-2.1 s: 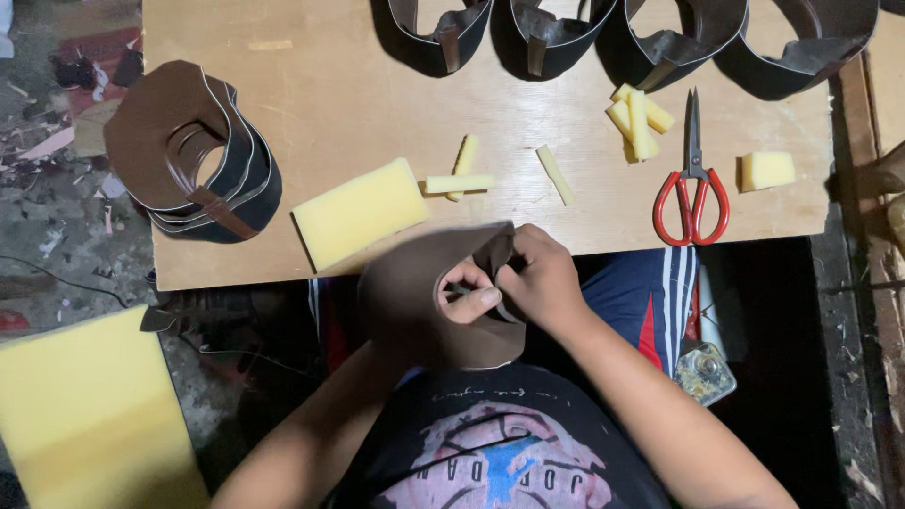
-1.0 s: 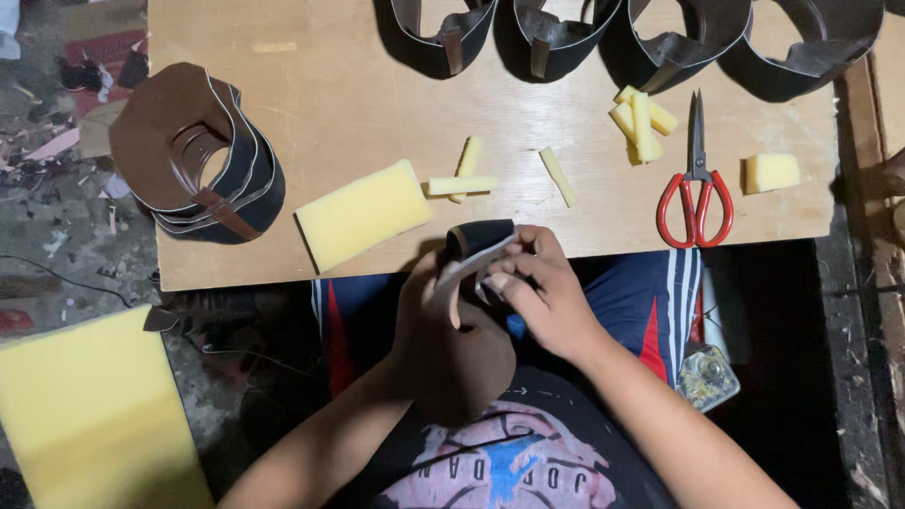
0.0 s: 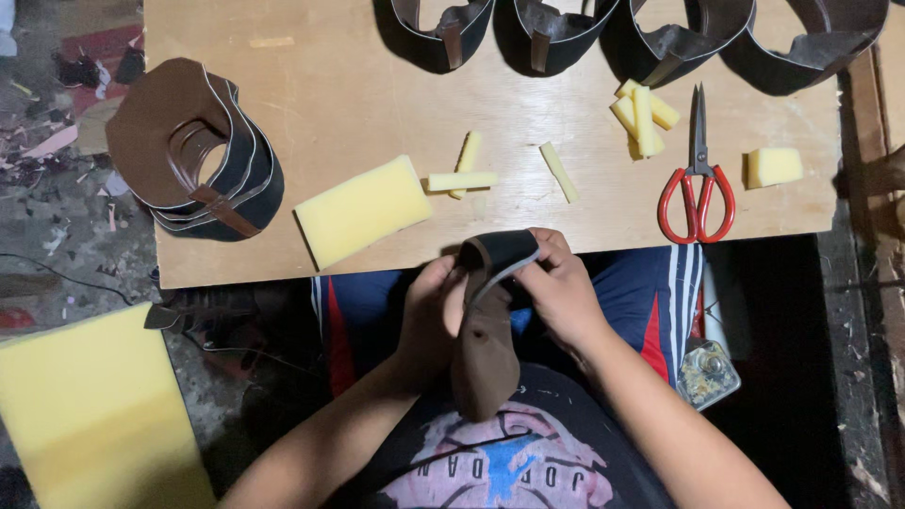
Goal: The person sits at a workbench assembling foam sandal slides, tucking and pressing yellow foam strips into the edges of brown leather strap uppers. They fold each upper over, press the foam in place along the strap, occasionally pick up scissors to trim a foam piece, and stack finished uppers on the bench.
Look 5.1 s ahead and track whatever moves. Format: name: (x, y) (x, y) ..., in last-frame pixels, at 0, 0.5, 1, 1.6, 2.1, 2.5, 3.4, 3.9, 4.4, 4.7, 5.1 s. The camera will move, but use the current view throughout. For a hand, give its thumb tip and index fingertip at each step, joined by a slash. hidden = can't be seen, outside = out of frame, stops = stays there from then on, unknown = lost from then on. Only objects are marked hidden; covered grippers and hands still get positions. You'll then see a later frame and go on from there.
brown and black leather shoe upper: (488, 322) (467, 322) (444, 326) (360, 327) (347, 304) (342, 236) (368, 228) (307, 288) (345, 330) (394, 344) (435, 303)
red-handled scissors: (697, 174) (697, 174) (697, 174) (697, 174) (699, 169) (579, 319) (562, 327) (605, 242) (636, 170) stops
left hand: (476, 276)/(485, 266) (479, 287)/(474, 258) (470, 273)/(487, 261) (462, 295)/(476, 274) (456, 273)/(473, 258) (435, 252)/(455, 241) (443, 265)/(463, 264) (432, 267)/(453, 251) (470, 310)/(489, 290) (495, 317)/(510, 297) (495, 300)/(503, 249)
right hand: (509, 268)/(504, 257) (496, 286)/(508, 276) (492, 277)/(504, 270) (643, 208)/(665, 193) (685, 211)/(707, 201) (593, 360)/(579, 322) (580, 347)/(572, 343) (624, 276)/(632, 249) (571, 245)/(581, 210) (505, 289)/(497, 253) (519, 277)/(522, 268)

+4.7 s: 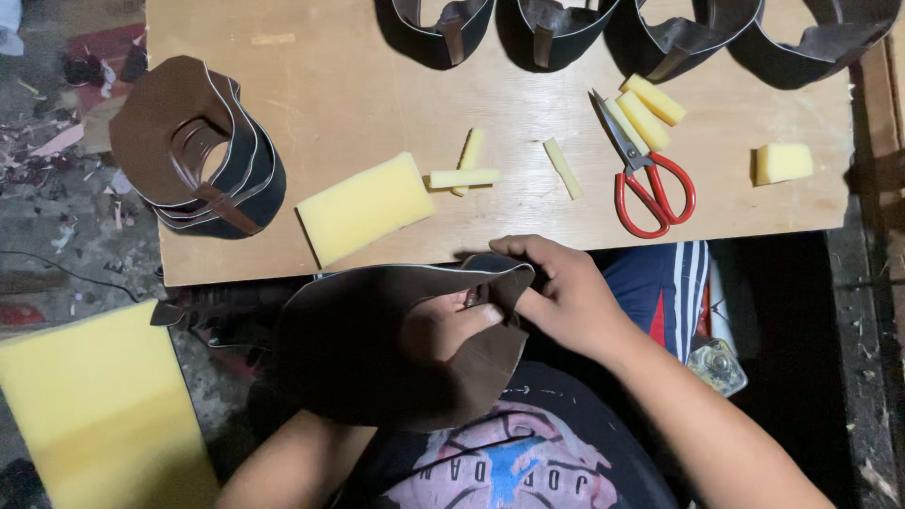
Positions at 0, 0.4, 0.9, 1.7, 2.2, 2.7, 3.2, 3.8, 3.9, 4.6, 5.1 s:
brown and black leather shoe upper: (396, 342) (437, 300) (443, 299) (485, 326) (425, 306) (485, 280) (476, 358) (474, 362) (474, 362) (459, 357) (457, 367)
left hand: (497, 315)/(512, 295) (497, 298)/(505, 247) (493, 290)/(504, 246) (487, 291)/(497, 275) (486, 291)/(508, 260) (493, 295)/(498, 269) (457, 255)/(459, 250) (463, 254)/(459, 245) (464, 253)/(460, 245) (443, 249)/(443, 246) (456, 256)/(449, 256)
right hand: (507, 287)/(499, 251) (521, 274)/(524, 266) (501, 274)/(525, 282) (501, 280)/(524, 284) (498, 273)/(516, 240) (510, 262)/(519, 233) (493, 288)/(508, 265) (482, 284)/(486, 259) (479, 283)/(480, 260) (476, 295)/(495, 280) (486, 280)/(513, 276)

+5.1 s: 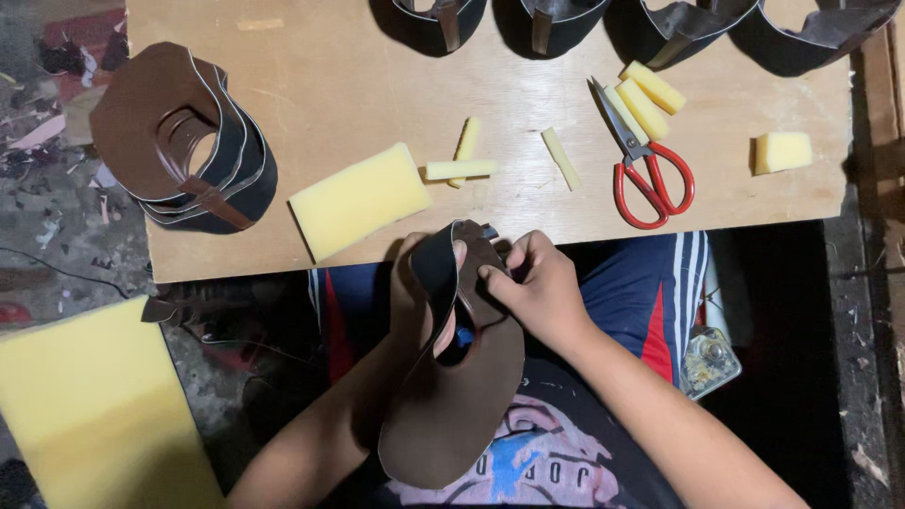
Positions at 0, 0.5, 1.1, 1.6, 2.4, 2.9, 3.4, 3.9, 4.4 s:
brown and black leather shoe upper: (455, 361) (455, 372) (455, 367) (453, 281) (461, 289) (457, 270) (568, 197) (571, 203) (489, 376)
left hand: (453, 248)/(445, 248) (467, 257)/(462, 252) (477, 259)/(468, 243) (478, 277)/(470, 229) (475, 270)/(481, 241) (482, 276)/(488, 231) (502, 257)/(497, 221) (494, 254)/(495, 235) (486, 269)/(496, 245)
right hand: (484, 272)/(510, 268) (485, 278)/(495, 274) (490, 278)/(492, 271) (496, 265)/(503, 251) (499, 257)/(499, 256) (516, 252)/(513, 246) (530, 225)/(531, 211) (528, 216)/(545, 197) (509, 267)/(512, 247)

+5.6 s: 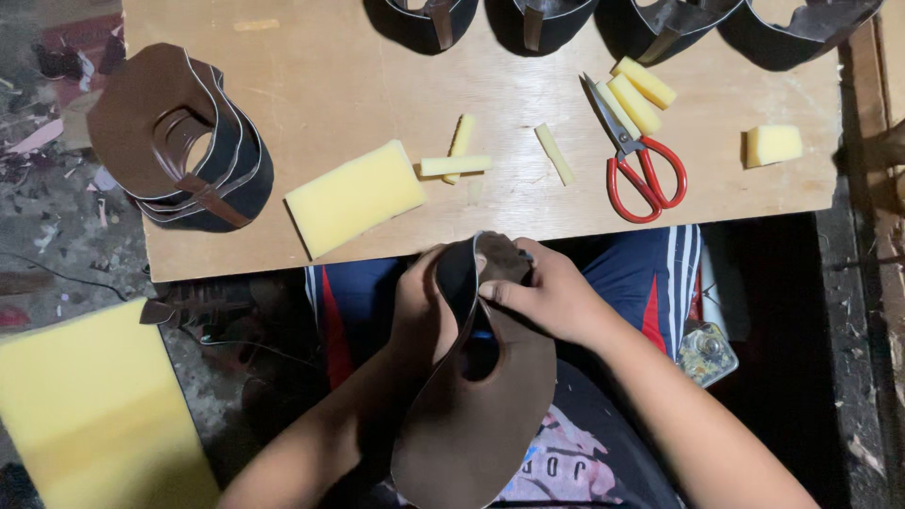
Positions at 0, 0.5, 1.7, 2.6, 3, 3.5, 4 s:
brown and black leather shoe upper: (478, 379) (485, 352) (468, 353) (508, 268) (667, 165) (655, 170) (640, 184)
left hand: (467, 261)/(475, 261) (478, 271)/(463, 260) (487, 275)/(489, 252) (494, 263)/(499, 262) (516, 242)/(515, 190) (522, 210)/(516, 142) (523, 220)/(514, 161)
right hand: (492, 292)/(494, 268) (499, 279)/(511, 269) (508, 280)/(515, 270) (534, 257)/(543, 249) (593, 205)/(600, 189) (571, 199)/(585, 171) (571, 171)/(581, 165)

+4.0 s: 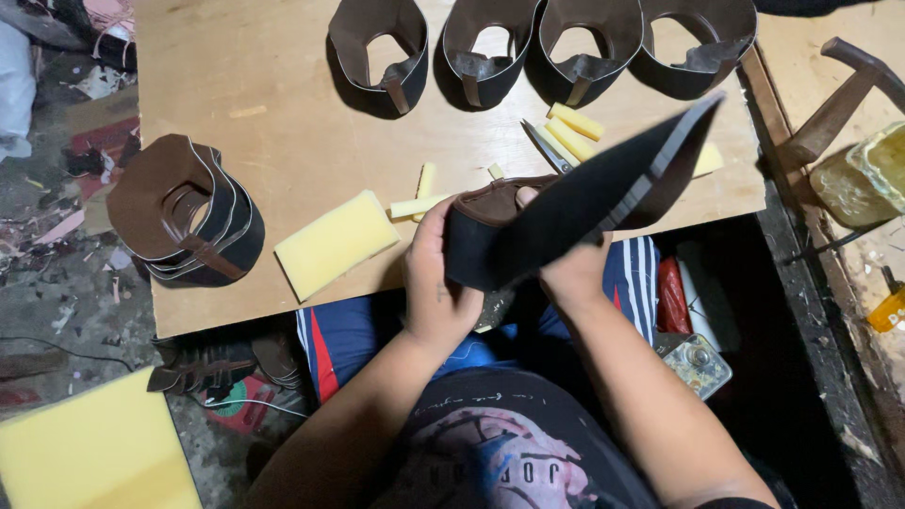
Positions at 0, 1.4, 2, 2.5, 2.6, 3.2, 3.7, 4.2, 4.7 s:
brown and black leather shoe upper: (580, 205) (455, 416) (481, 252) (486, 275) (497, 283) (445, 274) (166, 125) (158, 200) (158, 200)
left hand: (480, 245)/(465, 196) (461, 305)/(459, 303) (408, 218)/(461, 223) (483, 283)/(492, 260) (488, 291)/(496, 268) (406, 314)/(393, 253) (163, 207)/(147, 196) (157, 223)/(87, 208) (430, 305)/(433, 290)
right hand: (524, 202)/(533, 196) (477, 314)/(478, 306) (525, 216)/(507, 186) (510, 267)/(501, 242) (506, 272)/(501, 247) (477, 352)/(467, 336) (472, 309)/(454, 279) (513, 300)/(510, 283) (451, 172)/(455, 131)

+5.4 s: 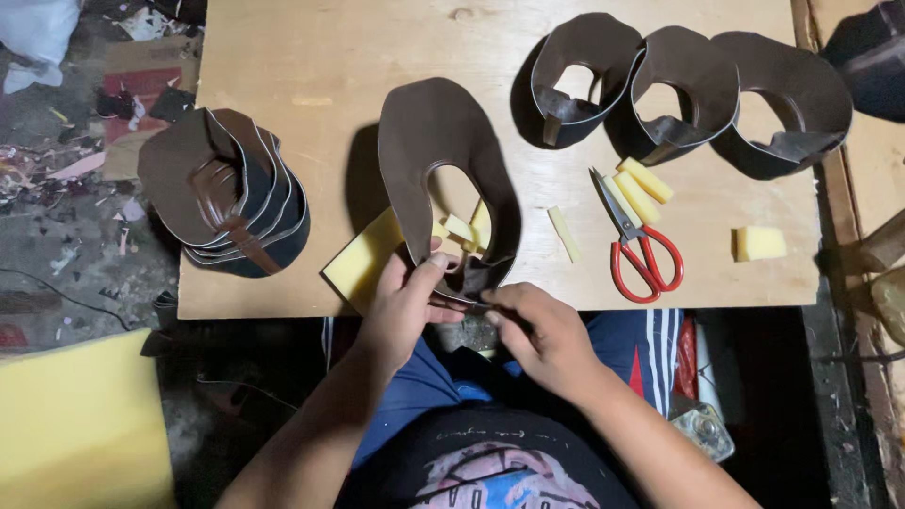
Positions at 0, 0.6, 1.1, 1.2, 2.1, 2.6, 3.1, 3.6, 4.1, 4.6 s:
red-handled scissors: (635, 238) (635, 238) (623, 239) (619, 245) (521, 356) (517, 356) (538, 345) (629, 241) stops
brown and black leather shoe upper: (450, 191) (485, 203) (494, 174) (485, 167) (516, 212) (509, 212) (477, 199) (404, 233) (491, 416) (410, 382)
rectangular yellow foam slab: (365, 263) (378, 248) stops
left hand: (439, 260)/(442, 249) (462, 309)/(453, 260) (444, 276)/(393, 226) (439, 274)/(383, 225) (444, 277)/(423, 232) (439, 288)/(421, 236) (423, 283)/(397, 231) (461, 329)/(425, 274) (468, 355)/(466, 343) (492, 333)/(492, 316)
right hand: (497, 315)/(495, 292) (563, 287)/(576, 268) (628, 277)/(646, 266) (621, 283)/(628, 271) (521, 387)/(521, 373) (517, 389)/(526, 377) (550, 366)/(558, 352) (602, 275)/(616, 249) (516, 327)/(513, 320) (495, 322)/(508, 309)

